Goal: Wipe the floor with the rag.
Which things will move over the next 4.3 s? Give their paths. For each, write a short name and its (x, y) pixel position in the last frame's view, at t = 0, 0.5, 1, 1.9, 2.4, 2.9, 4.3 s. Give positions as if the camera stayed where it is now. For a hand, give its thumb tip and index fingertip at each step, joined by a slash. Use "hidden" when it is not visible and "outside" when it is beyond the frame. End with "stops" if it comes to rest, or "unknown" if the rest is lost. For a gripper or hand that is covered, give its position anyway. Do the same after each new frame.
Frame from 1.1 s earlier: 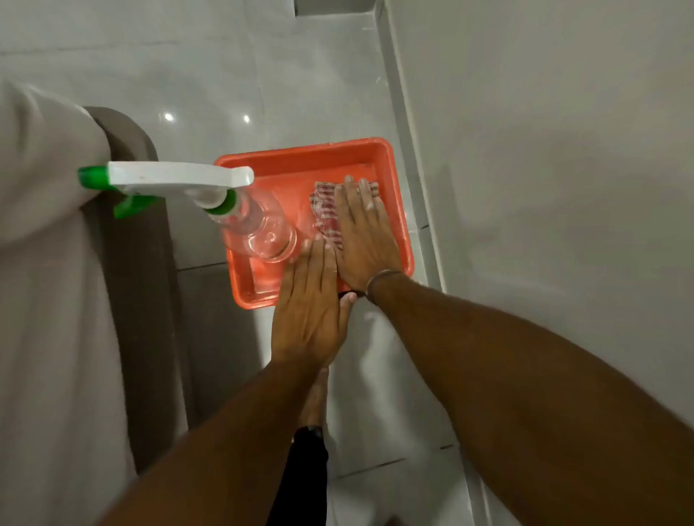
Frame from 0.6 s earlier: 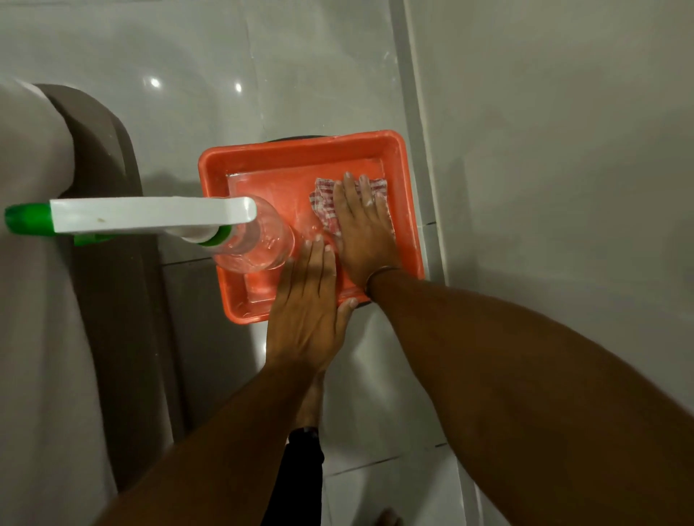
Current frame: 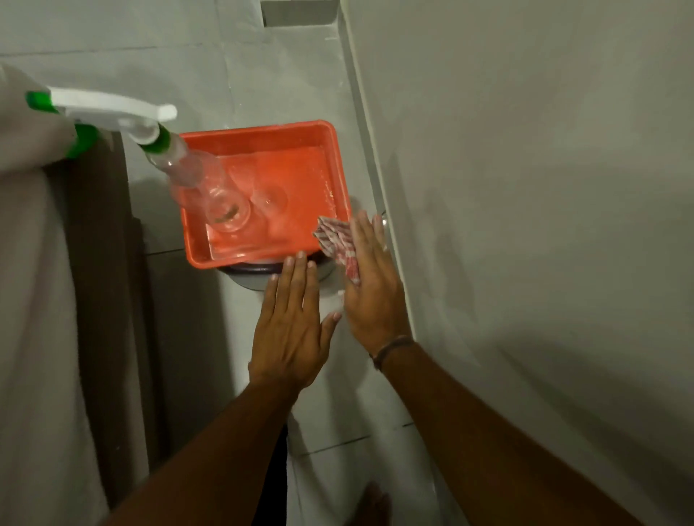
red and white checked rag: (342, 243) (358, 374) (367, 336) (384, 339) (397, 401) (385, 341) (378, 313)
left hand: (336, 312)/(307, 269) (351, 404)/(328, 369) (337, 370)/(326, 343) stops
right hand: (348, 271)/(362, 229) (361, 383)/(364, 355) (352, 343)/(365, 319) (374, 349)/(387, 327) (390, 413)/(401, 392) (377, 348)/(388, 328) (369, 322)/(382, 301)

